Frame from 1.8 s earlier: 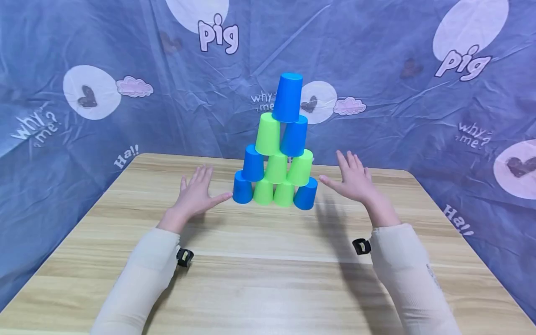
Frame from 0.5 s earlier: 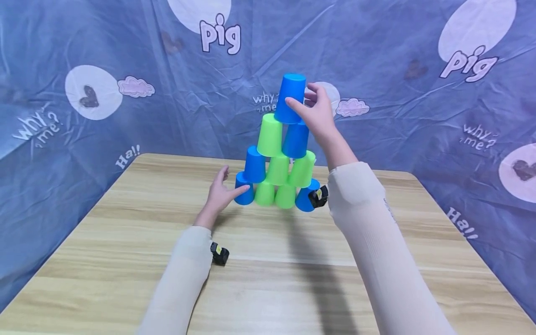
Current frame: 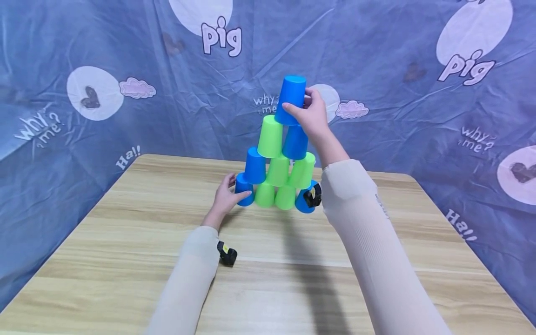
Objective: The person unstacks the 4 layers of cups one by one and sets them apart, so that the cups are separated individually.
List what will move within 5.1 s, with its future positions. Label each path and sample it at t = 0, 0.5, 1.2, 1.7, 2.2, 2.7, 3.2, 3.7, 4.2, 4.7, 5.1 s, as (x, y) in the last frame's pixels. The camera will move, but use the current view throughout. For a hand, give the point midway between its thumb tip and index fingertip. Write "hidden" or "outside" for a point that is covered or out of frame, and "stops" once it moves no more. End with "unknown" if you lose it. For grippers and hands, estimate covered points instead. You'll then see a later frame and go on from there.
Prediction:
blue plastic cup: (291, 100) (293, 97) (340, 88) (370, 119) (371, 155) (364, 176) (362, 188) stops
right hand: (299, 92) (301, 89) (350, 82) (382, 116) (383, 153) (376, 176) (374, 187) (374, 190) stops

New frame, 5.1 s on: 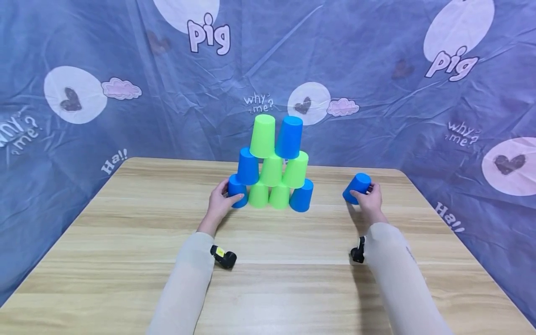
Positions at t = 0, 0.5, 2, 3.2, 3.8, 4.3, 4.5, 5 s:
blue plastic cup: (289, 137) (289, 137) (289, 137) (289, 137) (294, 131) (307, 121) (319, 119) (351, 122)
right hand: (370, 185) (376, 170) (309, 131) (297, 132) (302, 125) (315, 116) (327, 113) (362, 117)

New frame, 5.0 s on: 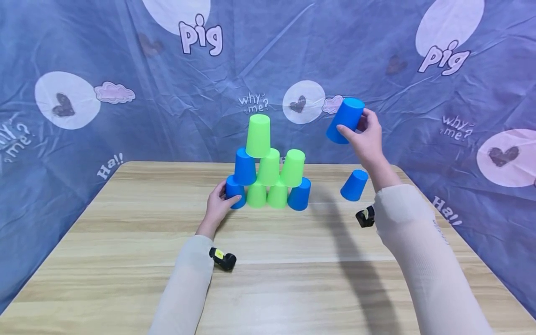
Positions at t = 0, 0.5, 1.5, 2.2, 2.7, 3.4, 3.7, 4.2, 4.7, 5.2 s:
blue plastic cup: (345, 120) (381, 130) (401, 164) (393, 183) (386, 189) (380, 190) stops
right hand: (355, 114) (394, 124) (417, 159) (409, 179) (401, 185) (395, 187) (395, 187) (396, 186) (398, 176) (397, 162)

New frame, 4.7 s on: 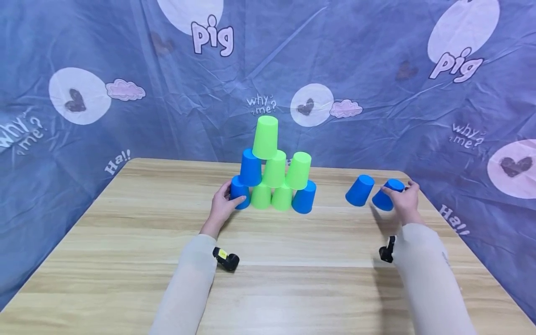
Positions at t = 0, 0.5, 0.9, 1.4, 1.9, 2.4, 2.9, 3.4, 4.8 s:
green plastic cup: (265, 137) (265, 137) (265, 137) (265, 137) (265, 137) (265, 137) (265, 137) (265, 137) (290, 120)
right hand: (406, 183) (405, 169) (401, 151) (373, 130) (337, 127) (312, 128) (287, 128) (272, 129) (298, 114)

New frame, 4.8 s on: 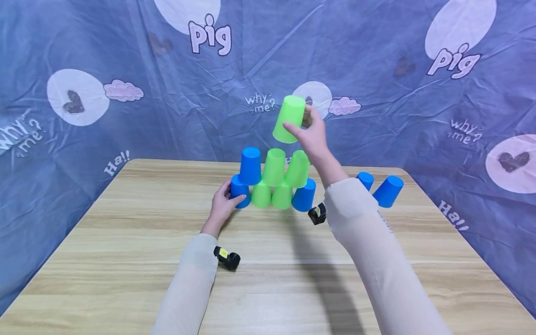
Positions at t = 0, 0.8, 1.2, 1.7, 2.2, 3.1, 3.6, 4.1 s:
green plastic cup: (289, 119) (339, 123) (343, 134) (341, 151) (333, 165) (327, 179) stops
right hand: (297, 113) (349, 117) (354, 129) (352, 147) (343, 162) (336, 177) stops

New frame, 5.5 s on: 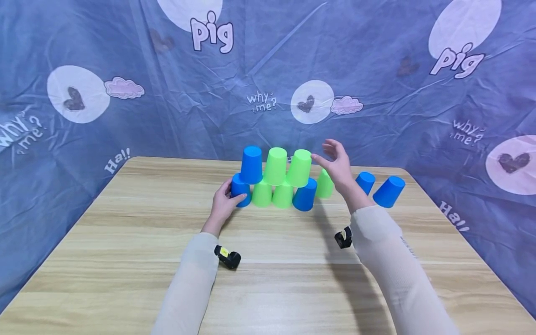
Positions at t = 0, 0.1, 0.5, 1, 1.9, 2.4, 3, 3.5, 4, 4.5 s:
green plastic cup: (299, 168) (299, 168) (299, 168) (299, 168) (300, 165) (309, 159) (325, 150) (342, 150) (362, 155) (384, 159)
right hand: (326, 146) (322, 148) (312, 153) (306, 160) (308, 159) (316, 153) (334, 144) (351, 144) (375, 151) (397, 156)

